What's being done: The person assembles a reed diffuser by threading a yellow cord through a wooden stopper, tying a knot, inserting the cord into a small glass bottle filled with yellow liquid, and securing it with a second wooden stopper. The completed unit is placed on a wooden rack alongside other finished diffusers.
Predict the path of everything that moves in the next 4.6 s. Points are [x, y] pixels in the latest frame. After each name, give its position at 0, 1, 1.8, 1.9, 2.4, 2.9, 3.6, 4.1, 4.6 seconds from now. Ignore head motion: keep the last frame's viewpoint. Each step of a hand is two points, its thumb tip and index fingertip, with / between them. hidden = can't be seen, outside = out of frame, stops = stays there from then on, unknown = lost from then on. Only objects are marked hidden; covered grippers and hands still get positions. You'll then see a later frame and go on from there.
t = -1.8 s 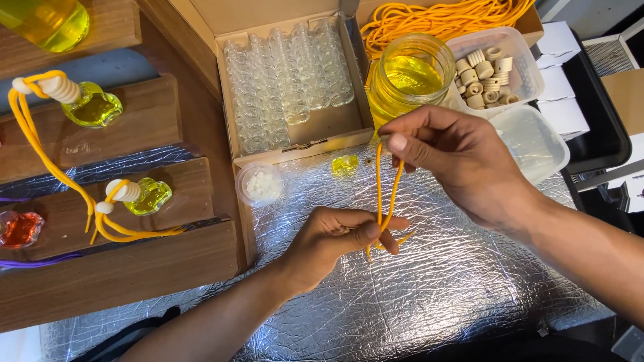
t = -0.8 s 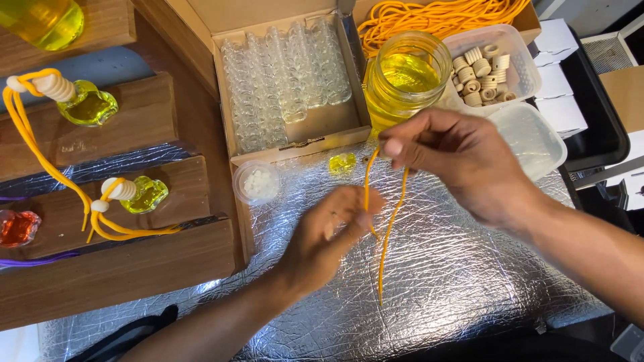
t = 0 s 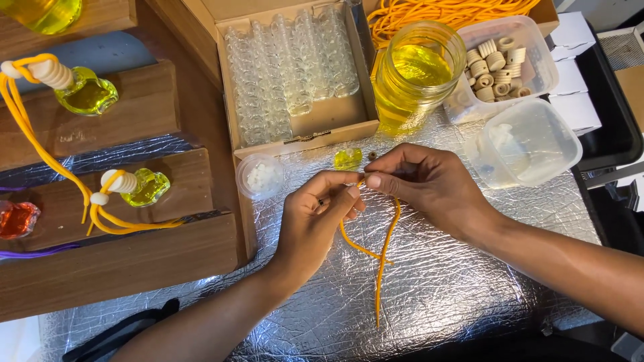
yellow-orange cord: [390, 229] [400, 235] [398, 231] [400, 231] [401, 227] [401, 225] [396, 235] [398, 237] [378, 238]
wooden stopper cap: [368, 182] [365, 190] [392, 161] [393, 161] [396, 153] [399, 147] [377, 183] [378, 182] [368, 194]
left hand: [356, 192]/[362, 181] [352, 198]/[394, 199] [401, 277]/[409, 284] [400, 277]/[409, 284] [401, 280]/[411, 282] [401, 277]/[409, 280] [364, 196]/[370, 181] [362, 196]/[369, 176] [342, 184]/[390, 184]
right hand: [372, 186]/[367, 173] [372, 189]/[360, 176] [393, 158]/[388, 158] [393, 159]/[390, 156] [400, 149]/[396, 145] [401, 145]/[398, 139] [382, 180]/[374, 175] [378, 179]/[371, 176] [377, 192]/[362, 177]

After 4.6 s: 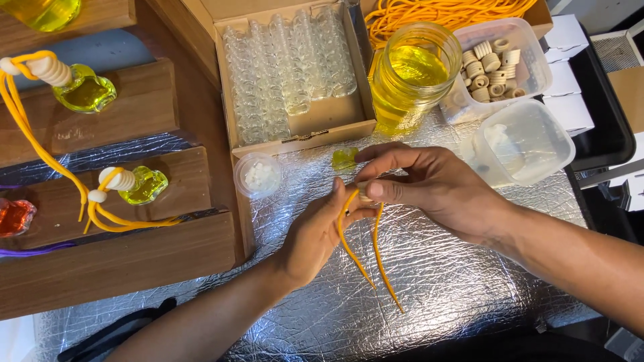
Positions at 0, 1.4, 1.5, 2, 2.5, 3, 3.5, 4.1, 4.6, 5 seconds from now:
yellow-orange cord: [375, 236] [400, 226] [400, 231] [397, 235] [399, 230] [393, 229] [399, 211] [401, 222] [397, 230] [397, 232]
wooden stopper cap: [365, 193] [381, 164] [374, 176] [371, 181] [373, 177] [373, 169] [393, 132] [393, 137] [368, 181] [370, 180]
left hand: [340, 183]/[387, 183] [372, 205]/[383, 198] [354, 188]/[363, 182] [357, 195]/[363, 181] [355, 193]/[364, 178] [365, 208]/[403, 200] [400, 262]/[413, 269] [405, 278]/[416, 287] [354, 186]/[360, 175] [355, 191]/[363, 180]
right hand: [375, 191]/[360, 176] [389, 161]/[382, 158] [380, 174]/[372, 170] [375, 178]/[367, 176] [378, 176]/[369, 170] [380, 168]/[371, 163] [397, 126]/[392, 135] [396, 134]/[392, 135] [363, 176]/[360, 174] [364, 175]/[360, 173]

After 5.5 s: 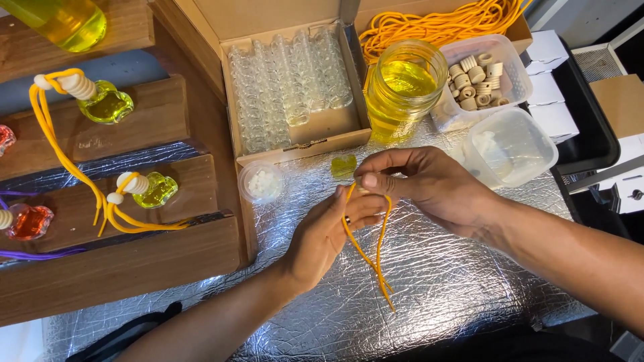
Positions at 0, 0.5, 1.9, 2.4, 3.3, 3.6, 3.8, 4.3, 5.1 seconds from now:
yellow-orange cord: [382, 231] [394, 209] [397, 236] [398, 234] [392, 224] [393, 211] [396, 216] [396, 221] [393, 235]
wooden stopper cap: [363, 186] [390, 136] [368, 187] [369, 186] [373, 170] [385, 149] [390, 141] [382, 159] [367, 186]
left hand: [342, 190]/[382, 186] [395, 255]/[406, 253] [355, 194]/[358, 184] [356, 195]/[360, 184] [381, 223]/[400, 212] [394, 263]/[406, 259] [395, 273]/[405, 272] [383, 229]/[388, 227] [353, 192]/[357, 185]
right hand: [363, 178]/[355, 177] [395, 131]/[384, 138] [364, 180]/[359, 181] [366, 178]/[361, 180] [371, 165]/[362, 167] [392, 146]/[386, 142] [395, 139]/[391, 136] [388, 156]/[380, 156] [363, 179]/[357, 180]

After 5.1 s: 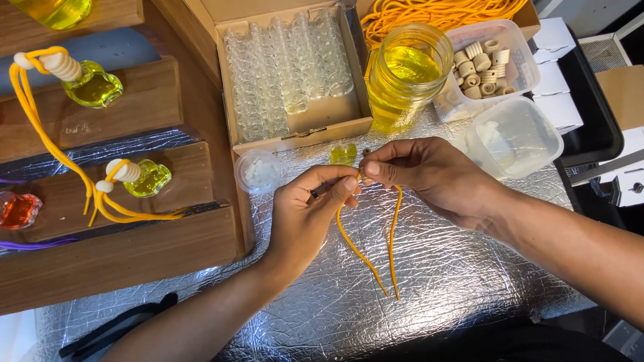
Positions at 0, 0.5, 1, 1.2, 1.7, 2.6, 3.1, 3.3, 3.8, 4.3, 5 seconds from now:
yellow-orange cord: [392, 226] [392, 223] [383, 216] [378, 210] [395, 202] [393, 203] [393, 201] [392, 206] [392, 208] [393, 202] [391, 224]
wooden stopper cap: [367, 176] [368, 173] [364, 168] [376, 150] [390, 125] [391, 127] [389, 128] [388, 133] [386, 136] [379, 145] [372, 159]
small glass bottle of yellow liquid: [343, 154] [343, 154] [343, 154] [343, 154] [343, 154] [343, 154] [343, 154] [343, 154] [343, 154] [343, 154] [385, 198]
left hand: [353, 182]/[357, 174] [354, 183]/[359, 173] [350, 186]/[384, 176] [374, 207]/[392, 193] [393, 264]/[401, 263] [393, 279]/[400, 269] [390, 280]/[407, 257] [395, 292]/[400, 268] [396, 290]/[405, 266] [339, 187]/[355, 168] [378, 220]/[384, 206]
right hand: [363, 169]/[357, 170] [366, 166]/[359, 167] [370, 163]/[358, 161] [377, 144]/[366, 140] [397, 122]/[395, 118] [396, 124]/[394, 121] [394, 127]/[390, 124] [393, 132]/[389, 127] [390, 135]/[386, 130] [384, 142]/[378, 141] [374, 156]/[368, 154]

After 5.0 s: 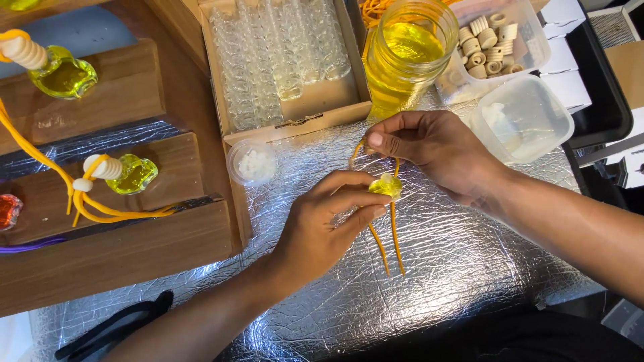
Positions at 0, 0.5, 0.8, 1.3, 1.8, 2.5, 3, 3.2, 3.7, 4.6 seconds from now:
wooden stopper cap: [371, 146] [365, 154] [366, 153] [365, 152] [363, 152] [360, 152] [361, 152] [362, 152] [362, 157] [358, 162]
small glass bottle of yellow liquid: [385, 187] [368, 176] [366, 175] [362, 173] [361, 174] [354, 171] [354, 171] [354, 171] [360, 181] [352, 182]
left hand: [378, 210]/[385, 195] [372, 200]/[364, 188] [369, 192]/[356, 168] [347, 175]/[353, 175] [357, 185]/[367, 176] [358, 185]/[355, 162] [349, 180]/[350, 167] [363, 186]/[352, 159] [353, 178]/[353, 166] [342, 168]/[353, 165]
right hand: [373, 142]/[366, 140] [371, 152]/[361, 146] [371, 154]/[362, 142] [368, 153]/[363, 142] [367, 156]/[359, 141] [365, 159]/[363, 145] [362, 159]/[362, 145] [358, 156]/[358, 144] [359, 162]/[358, 150] [356, 176]/[352, 158]

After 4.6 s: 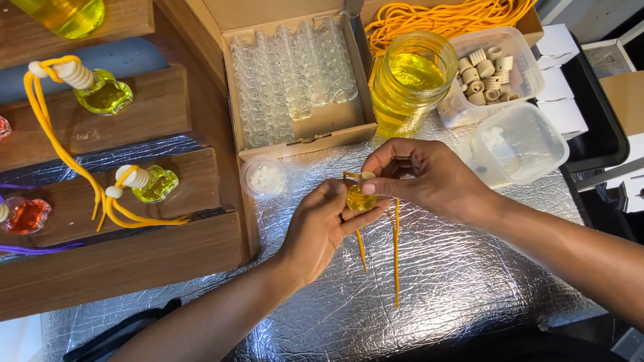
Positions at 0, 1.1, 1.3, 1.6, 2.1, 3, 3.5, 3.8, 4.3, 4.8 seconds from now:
yellow-orange cord: [396, 229] [395, 227] [392, 233] [391, 230] [391, 231] [385, 233] [384, 255] [385, 242] [386, 259] [385, 257]
wooden stopper cap: [366, 180] [372, 174] [368, 179] [370, 175] [371, 178] [370, 180] [371, 181] [372, 178] [370, 192] [372, 196]
small glass bottle of yellow liquid: [360, 198] [362, 190] [356, 197] [363, 195] [367, 197] [364, 198] [368, 201] [366, 201] [367, 215] [368, 216]
left hand: [351, 185]/[361, 182] [372, 206]/[366, 184] [367, 200]/[359, 186] [365, 194]/[360, 183] [359, 191]/[360, 186] [369, 202]/[376, 188] [355, 188]/[386, 201] [355, 191]/[381, 196] [362, 205]/[389, 210] [370, 213]/[383, 208]
right hand: [364, 193]/[361, 175] [373, 187]/[370, 172] [370, 190]/[367, 177] [371, 187]/[367, 174] [372, 186]/[366, 171] [370, 190]/[364, 176] [375, 189]/[361, 174] [373, 187]/[357, 175] [371, 202]/[358, 190] [372, 206]/[365, 193]

